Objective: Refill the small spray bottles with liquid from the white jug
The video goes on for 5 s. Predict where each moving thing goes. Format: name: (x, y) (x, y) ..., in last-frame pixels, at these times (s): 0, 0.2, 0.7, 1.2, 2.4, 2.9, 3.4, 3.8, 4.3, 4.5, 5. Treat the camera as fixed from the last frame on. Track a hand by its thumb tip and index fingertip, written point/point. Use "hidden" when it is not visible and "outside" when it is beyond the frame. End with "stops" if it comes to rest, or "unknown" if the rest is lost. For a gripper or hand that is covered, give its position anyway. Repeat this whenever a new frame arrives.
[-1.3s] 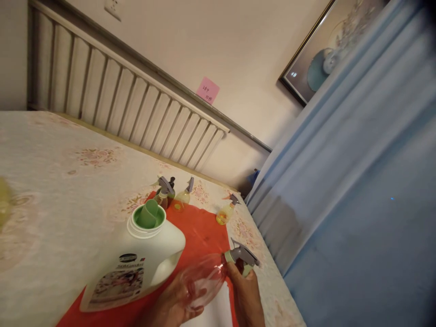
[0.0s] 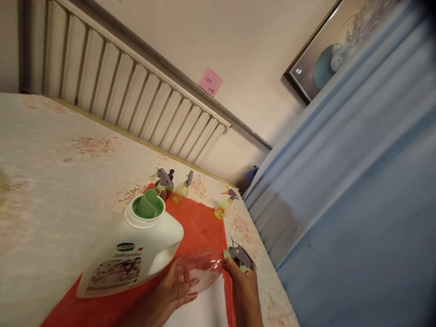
clear pink spray bottle: (200, 271) (201, 276) (202, 275) (201, 278) (207, 295) (204, 294) (202, 284) (202, 279) (192, 292) stops
grey trigger spray head with tube: (239, 257) (240, 256) (240, 255) (245, 255) (215, 248) (207, 245) stops
left hand: (188, 280)/(191, 258) (183, 266)/(195, 274) (189, 277)/(195, 271) (183, 267)/(193, 272) (188, 283)/(200, 284) (187, 278)/(199, 280) (187, 272)/(197, 276) (185, 273)/(198, 267) (189, 306)/(193, 267) (190, 298)/(194, 269) (191, 285)/(197, 275)
right hand: (228, 255)/(229, 249) (228, 254)/(229, 248) (229, 254)/(231, 247) (234, 253)/(237, 249) (212, 243)/(214, 245) (210, 239)/(209, 243) unknown

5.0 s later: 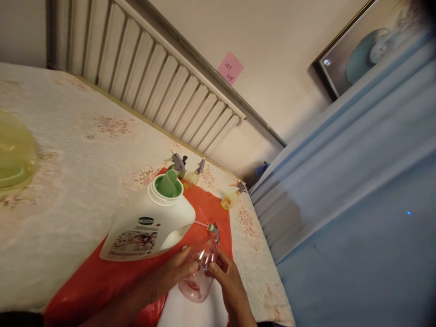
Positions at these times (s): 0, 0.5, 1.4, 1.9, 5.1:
left hand: (200, 263)/(205, 255) (200, 268)/(204, 257) (199, 272)/(204, 251) (201, 271)/(204, 254) (199, 285)/(207, 256)
right hand: (210, 262)/(205, 250) (204, 270)/(204, 245) (203, 272)/(207, 248) (202, 272)/(205, 245) (204, 287)/(200, 250)

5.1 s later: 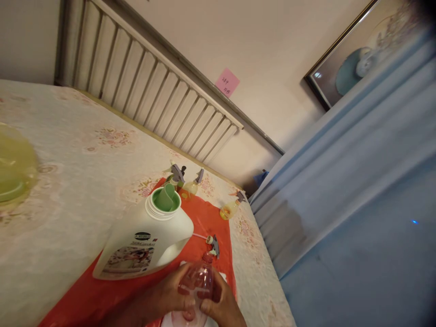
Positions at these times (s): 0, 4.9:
clear pink spray bottle: (196, 291) (177, 249)
white jug with green spout: (146, 236) (238, 285)
left hand: (198, 306)/(207, 272) (180, 259)/(180, 230)
right hand: (202, 309)/(198, 266) (248, 281)/(242, 261)

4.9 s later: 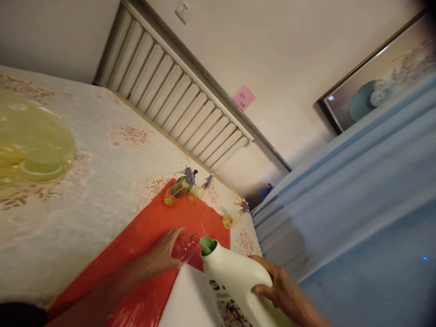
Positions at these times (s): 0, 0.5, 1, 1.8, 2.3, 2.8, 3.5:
right hand: (251, 288)/(245, 269) (250, 284)/(246, 268) (249, 283)/(243, 263) (251, 280)/(243, 260) stops

